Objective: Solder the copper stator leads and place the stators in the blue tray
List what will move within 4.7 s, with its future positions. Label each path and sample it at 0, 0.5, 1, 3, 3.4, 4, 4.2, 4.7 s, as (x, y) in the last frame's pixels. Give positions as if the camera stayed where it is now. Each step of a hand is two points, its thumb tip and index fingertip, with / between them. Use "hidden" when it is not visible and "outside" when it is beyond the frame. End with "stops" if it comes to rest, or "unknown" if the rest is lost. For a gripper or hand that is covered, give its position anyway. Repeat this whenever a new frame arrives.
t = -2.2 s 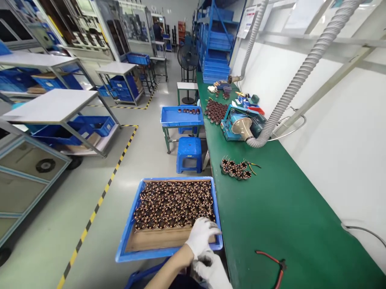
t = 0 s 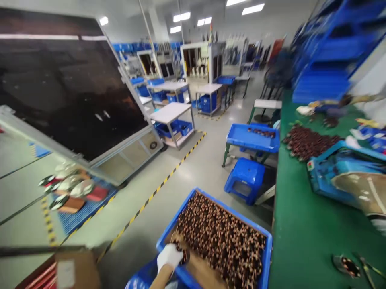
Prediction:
bunch of copper-wound stators: (180, 252) (174, 253) (174, 254) (171, 247) stops
bunch of copper-wound stators: hidden outside outside (202, 288) (185, 270) (184, 270) (184, 269) (187, 268)
left hand: (180, 252)/(176, 253) (174, 255)/(172, 250) (175, 263)/(170, 253) outside/(196, 281) (188, 271)/(184, 265) (177, 268)/(174, 259) (182, 268)/(175, 261) (183, 278)/(188, 266)

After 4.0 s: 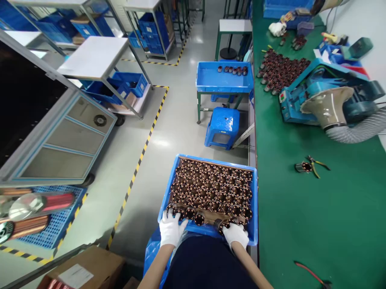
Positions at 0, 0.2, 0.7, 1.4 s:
bunch of copper-wound stators: (230, 223) (224, 222) (220, 220) (222, 223)
left hand: (185, 218)/(179, 214) (189, 217)/(180, 215) (193, 223)/(193, 213) (204, 235)/(206, 221)
right hand: (224, 225)/(228, 226) (216, 219)/(223, 222) (221, 222)/(222, 217) (294, 166)/(299, 168)

